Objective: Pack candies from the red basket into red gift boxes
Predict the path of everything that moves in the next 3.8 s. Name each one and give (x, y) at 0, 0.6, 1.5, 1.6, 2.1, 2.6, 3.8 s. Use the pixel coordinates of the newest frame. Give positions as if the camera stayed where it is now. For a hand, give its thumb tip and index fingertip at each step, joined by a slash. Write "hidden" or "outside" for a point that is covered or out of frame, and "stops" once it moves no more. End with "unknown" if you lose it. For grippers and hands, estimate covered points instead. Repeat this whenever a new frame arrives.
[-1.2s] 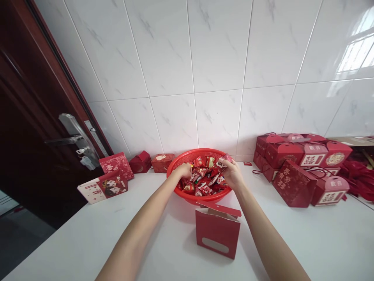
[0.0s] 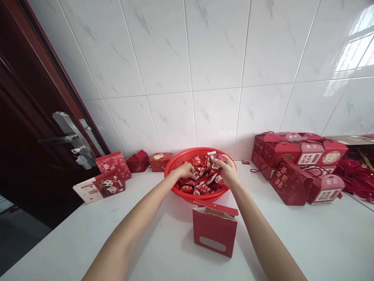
handful of red wrapped candies: (216, 159) (217, 159) (213, 160) (213, 160) (224, 158) (223, 157) (228, 159)
left hand: (197, 174)/(193, 175) (193, 180)/(190, 179) (204, 162)/(200, 168) (204, 162)/(199, 169) (204, 176)/(205, 176) (192, 182)/(195, 182) (217, 191)/(220, 192)
right hand: (213, 158)/(216, 158) (213, 158)/(217, 157) (209, 162)/(211, 161) (209, 162)/(211, 161) (219, 155)/(222, 157) (217, 157)/(220, 157) (223, 156)/(226, 158)

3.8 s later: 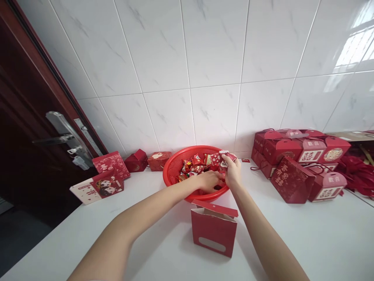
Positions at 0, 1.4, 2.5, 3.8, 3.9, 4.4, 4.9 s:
red gift box with oval window: (213, 229) (213, 229) (211, 214) (213, 216) stops
handful of red wrapped candies: (227, 158) (230, 158) (227, 178) (215, 191) (215, 193) (212, 194) hidden
left hand: (216, 190)/(220, 191) (208, 159)/(207, 156) (208, 197)/(207, 191) (208, 203)/(208, 187) (208, 203)/(210, 188) (209, 207)/(212, 190) (208, 209)/(213, 189)
right hand: (222, 154)/(225, 156) (225, 154)/(229, 156) (222, 184)/(219, 181) (206, 178)/(210, 181) (206, 185)/(211, 185) (205, 196)/(204, 201) (210, 200)/(209, 213)

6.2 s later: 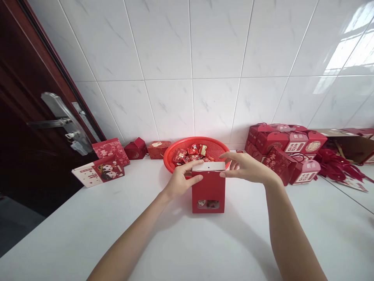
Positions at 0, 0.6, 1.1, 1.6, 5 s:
red gift box with oval window: (209, 190) (208, 191) (212, 195) (232, 184) (303, 187)
left hand: (204, 176)/(204, 161) (197, 167)/(195, 158) (199, 169)/(198, 166) (201, 173)/(203, 167) unknown
right hand: (219, 174)/(218, 160) (214, 164)/(219, 168) (217, 163)/(219, 170) (241, 157)/(241, 163) (227, 208)/(224, 216)

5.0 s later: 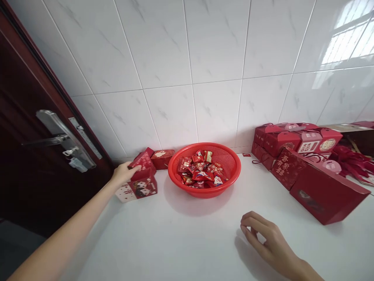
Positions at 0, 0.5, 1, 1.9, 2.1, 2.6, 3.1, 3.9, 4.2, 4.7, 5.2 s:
cream and red gift box with cartoon couple: (137, 189) (150, 196) (168, 219) (216, 235) (213, 240) (216, 216) (216, 215) (212, 220) stops
right hand: (246, 225)/(244, 235) (249, 233)/(246, 242) (243, 233)/(242, 243) (225, 198)/(230, 210) (219, 207)/(229, 217) (224, 192)/(235, 203) (226, 149)/(229, 158) (219, 151)/(221, 156) stops

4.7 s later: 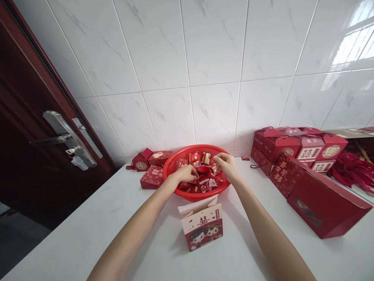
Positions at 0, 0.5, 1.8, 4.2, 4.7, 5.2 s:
handful of red and white wrapped candies: (216, 165) (216, 165) (207, 162) (221, 157) stops
left hand: (194, 178)/(199, 178) (186, 189)/(199, 180) (203, 163)/(205, 161) unknown
right hand: (213, 157)/(216, 162) (213, 157)/(215, 162) (205, 164)/(205, 162) (222, 152)/(218, 150) (222, 152)/(218, 150) (223, 151)/(221, 152)

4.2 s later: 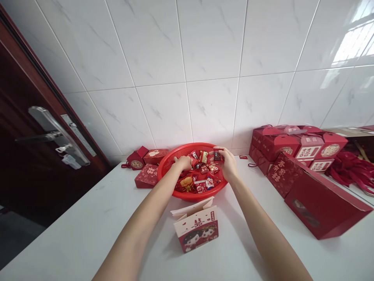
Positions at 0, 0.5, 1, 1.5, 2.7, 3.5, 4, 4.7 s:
handful of red and white wrapped candies: (218, 156) (217, 156) (219, 155) (210, 155) (214, 153) stops

